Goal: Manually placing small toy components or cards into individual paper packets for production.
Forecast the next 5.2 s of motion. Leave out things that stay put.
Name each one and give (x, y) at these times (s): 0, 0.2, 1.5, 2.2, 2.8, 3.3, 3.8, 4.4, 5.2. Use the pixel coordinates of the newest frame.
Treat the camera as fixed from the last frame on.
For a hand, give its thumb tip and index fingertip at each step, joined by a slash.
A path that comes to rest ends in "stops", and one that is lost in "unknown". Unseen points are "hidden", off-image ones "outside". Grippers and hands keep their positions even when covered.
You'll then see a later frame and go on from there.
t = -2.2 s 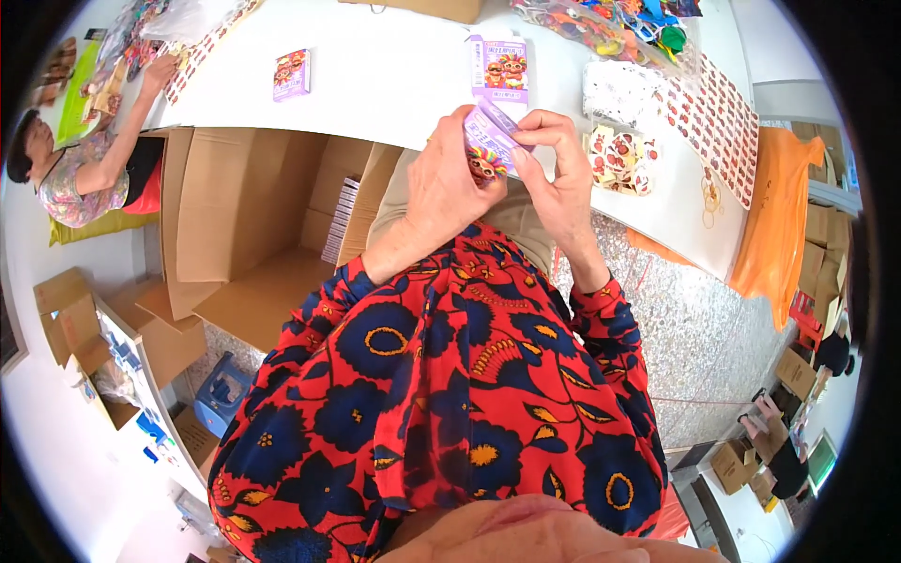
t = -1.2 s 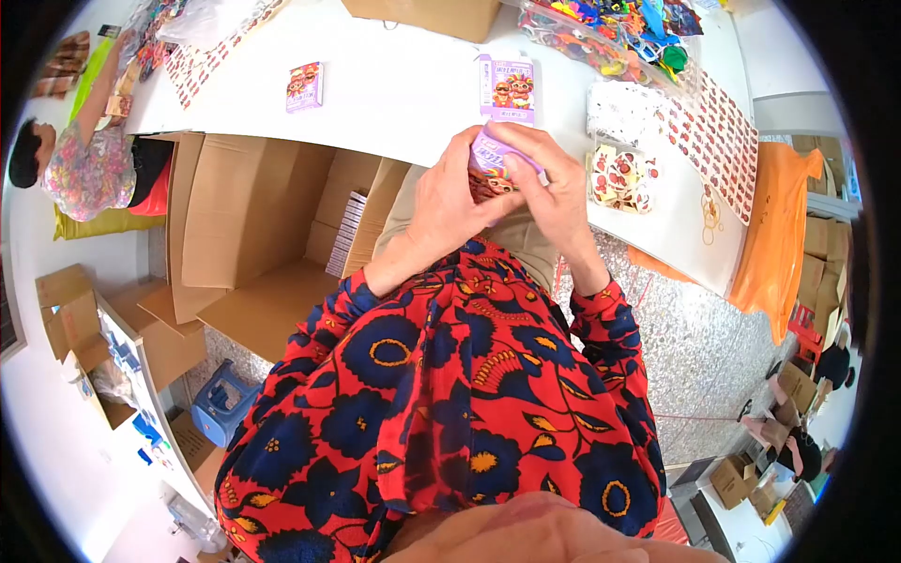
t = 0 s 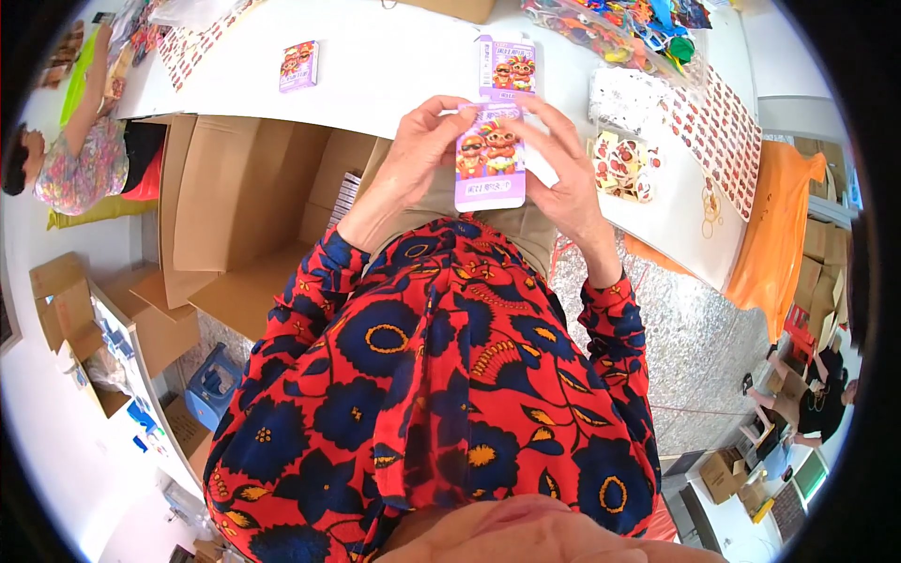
purple cartoon paper box: (490, 158) (512, 130) (484, 128) (414, 87) (418, 85) (451, 95) (455, 111) (452, 108) (483, 108)
card in a clear sleeve: hidden hidden hidden outside outside (450, 42) hidden hidden hidden
left hand: (466, 110)/(470, 106) (474, 122)/(485, 103) (494, 159)/(501, 123) (430, 100)/(435, 77) (432, 99)/(437, 74) (464, 127)/(476, 95) (474, 135)/(477, 112) (471, 127)/(480, 97) (494, 131)/(506, 110)
right hand: (517, 159)/(512, 120) (528, 147)/(529, 116) (507, 136)/(511, 86) outside outside (536, 30)/(502, 7) (483, 85)/(452, 67) (546, 71)/(535, 45) (646, 16)/(650, 18)

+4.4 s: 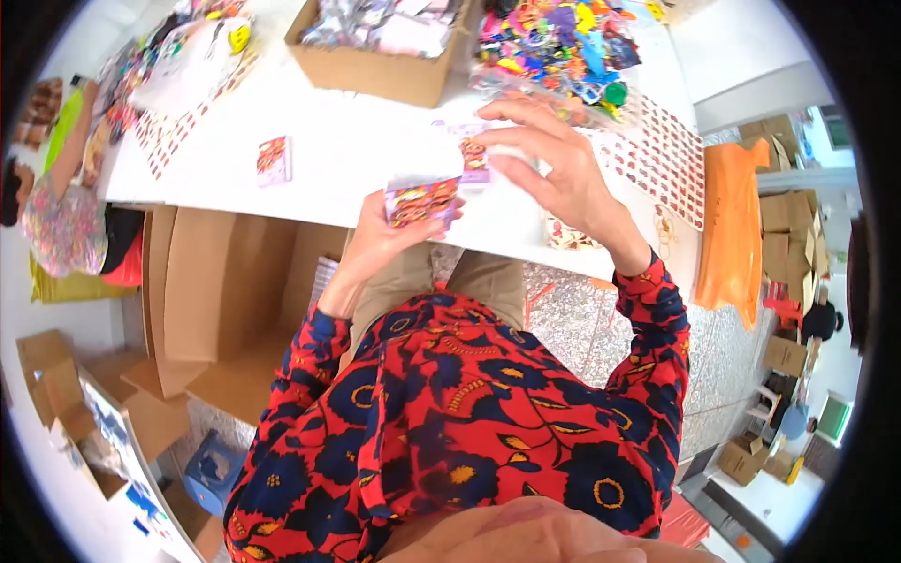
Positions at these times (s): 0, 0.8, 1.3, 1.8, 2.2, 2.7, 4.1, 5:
purple cartoon paper box: (421, 203) (447, 196) (440, 188) (433, 190) (433, 184) (449, 180) (459, 209) (485, 250)
translucent purple loop toy: hidden hidden (550, 32) (525, 2) outside (578, 27) hidden hidden
left hand: (440, 220)/(444, 189) (459, 217)/(466, 194) (452, 209)/(459, 186) (444, 213)/(451, 190) (444, 206)/(449, 183) (460, 203)/(465, 181) (471, 235)/(474, 199) (490, 268)/(500, 245)
right hand: (500, 163)/(489, 142) (583, 69)/(586, 68) (562, 20)/(556, 21) (530, 6)/outside outside outside (516, 197)/(488, 166) (507, 279)/(498, 264)

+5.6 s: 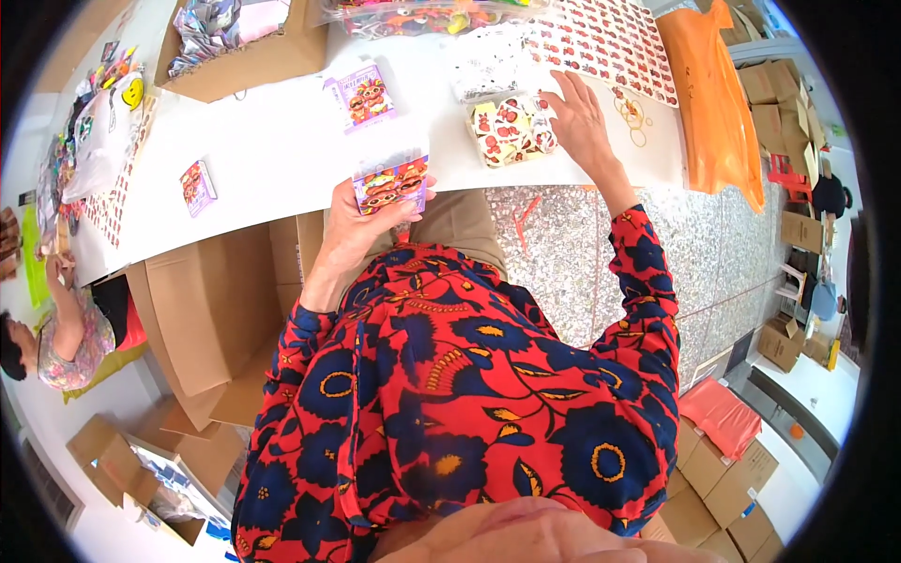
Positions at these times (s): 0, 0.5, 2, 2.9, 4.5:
purple cartoon paper box: (391, 186) (396, 184) (424, 189) (419, 187) (415, 185)
left hand: (412, 201)/(413, 167) (416, 199)/(418, 168) (435, 219)/(433, 179) (427, 216)/(426, 178) (427, 210)/(425, 176)
right hand: (559, 111)/(545, 96) (554, 101)/(553, 96) (503, 84)/(492, 71) (490, 64)/(497, 58) (513, 54)/(514, 54)

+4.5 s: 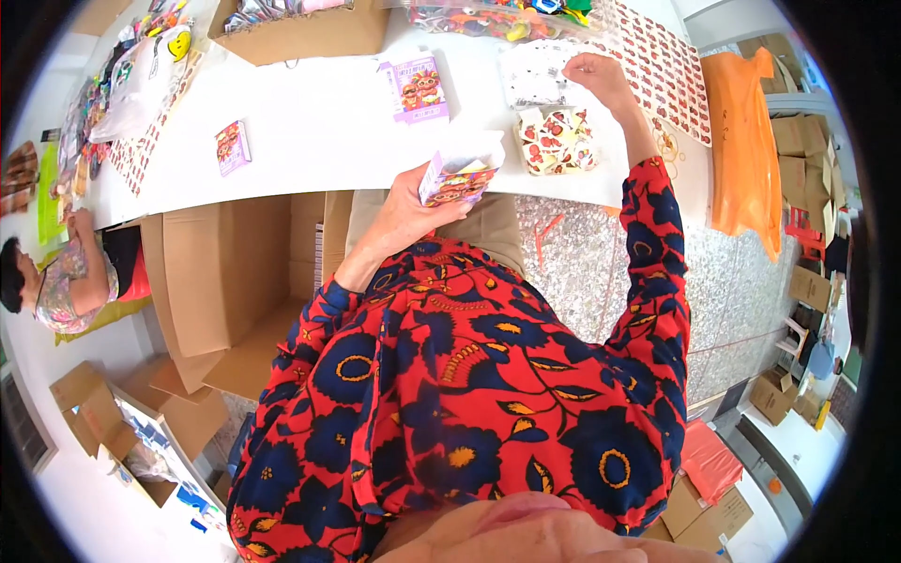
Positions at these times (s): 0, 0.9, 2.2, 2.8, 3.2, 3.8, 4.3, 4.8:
purple cartoon paper box: (458, 180) (461, 178) (464, 177) (452, 177) (456, 179) (442, 183) (432, 163) (429, 164)
small white sachet: (562, 75) (572, 75) (548, 83) (467, 146) hidden hidden hidden hidden
left hand: (465, 206)/(468, 173) (467, 205)/(470, 173) (471, 204)/(472, 175) (470, 208)/(475, 180) (473, 208)/(480, 181) (466, 210)/(471, 172) (449, 191)/(450, 154) (425, 192)/(385, 121)
right hand: (565, 71)/(565, 72) (567, 67)/(567, 69) (554, 86)/(559, 85) (458, 154)/(457, 140) (463, 158)/(455, 151) (465, 207)/(441, 175) (450, 176)/(467, 117) (452, 165)/(457, 114)

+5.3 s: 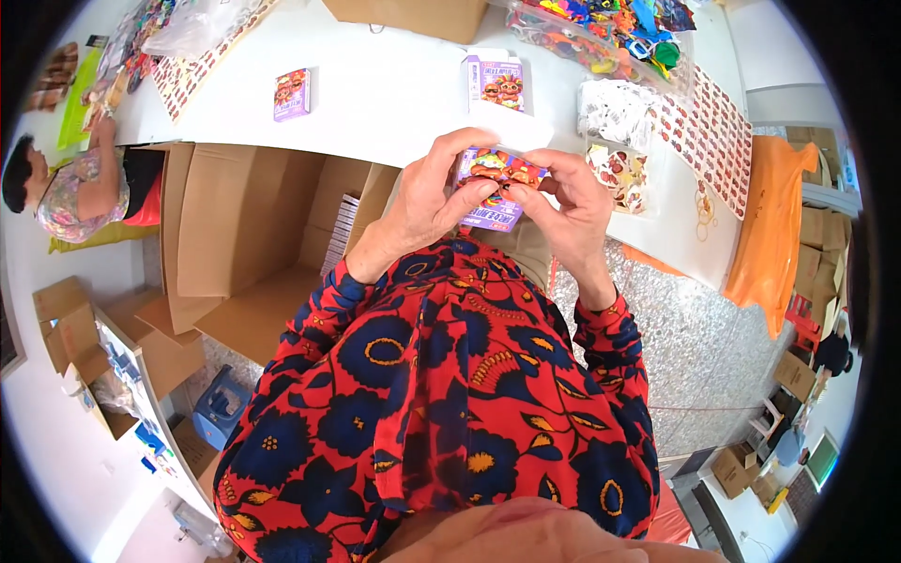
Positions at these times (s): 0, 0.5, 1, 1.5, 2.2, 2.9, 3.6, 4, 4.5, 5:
purple cartoon paper box: (497, 183) (496, 197) (482, 192) (483, 188) (479, 178) (481, 178) (488, 184) (493, 189) (483, 190) (485, 190)
left hand: (491, 188)/(482, 139) (490, 196)/(490, 152) (478, 190)/(456, 129) (494, 226)/(500, 184) (496, 211)/(497, 179) (497, 207)/(504, 173) (502, 216)/(509, 180) (502, 222)/(509, 189) (498, 220)/(505, 191) (495, 219)/(501, 188)
right hand: (514, 191)/(523, 156) (511, 201)/(512, 172) (500, 193)/(499, 152) (504, 199)/(501, 165) (496, 192)/(488, 157) (529, 165)/(520, 112) (523, 178)/(501, 150) (517, 174)/(502, 150) (519, 180)/(499, 158) (523, 195)/(498, 157)

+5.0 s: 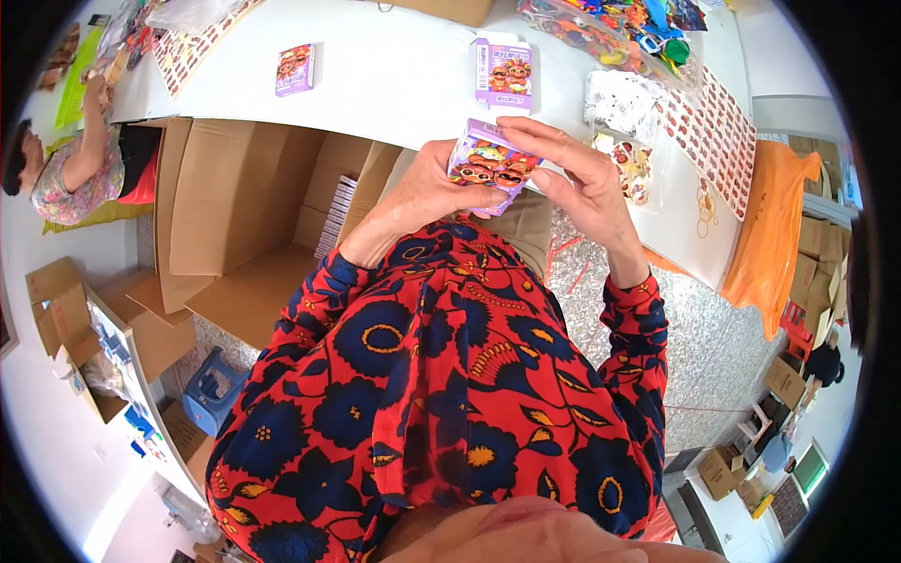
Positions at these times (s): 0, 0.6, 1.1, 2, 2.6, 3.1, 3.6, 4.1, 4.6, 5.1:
purple cartoon paper box: (494, 165) (473, 171) (484, 125) (424, 123) (284, 52) (276, 66) stops
flat purple cartoon paper box: (504, 73) (504, 73) (504, 73) (504, 73) (504, 73) (504, 73) (502, 75) (494, 90) (489, 124) (489, 161)
left hand: (500, 197)/(507, 167) (498, 198)/(502, 170) (464, 161)/(455, 102) (451, 171)/(451, 99) (316, 55)/(274, 48) (288, 84)/(255, 56) (497, 104)/(465, 61) (502, 109)/(486, 64) (512, 150)/(529, 103) (459, 158)/(531, 145)
right hand: (531, 174)/(507, 133) (495, 171)/(470, 126) (520, 104)/(506, 88) (472, 111)/(466, 85) (476, 143)/(469, 124) (535, 90)/(537, 70) (505, 55)/(506, 47) (520, 84)/(525, 76) (532, 111)/(544, 55) (527, 159)/(513, 94)

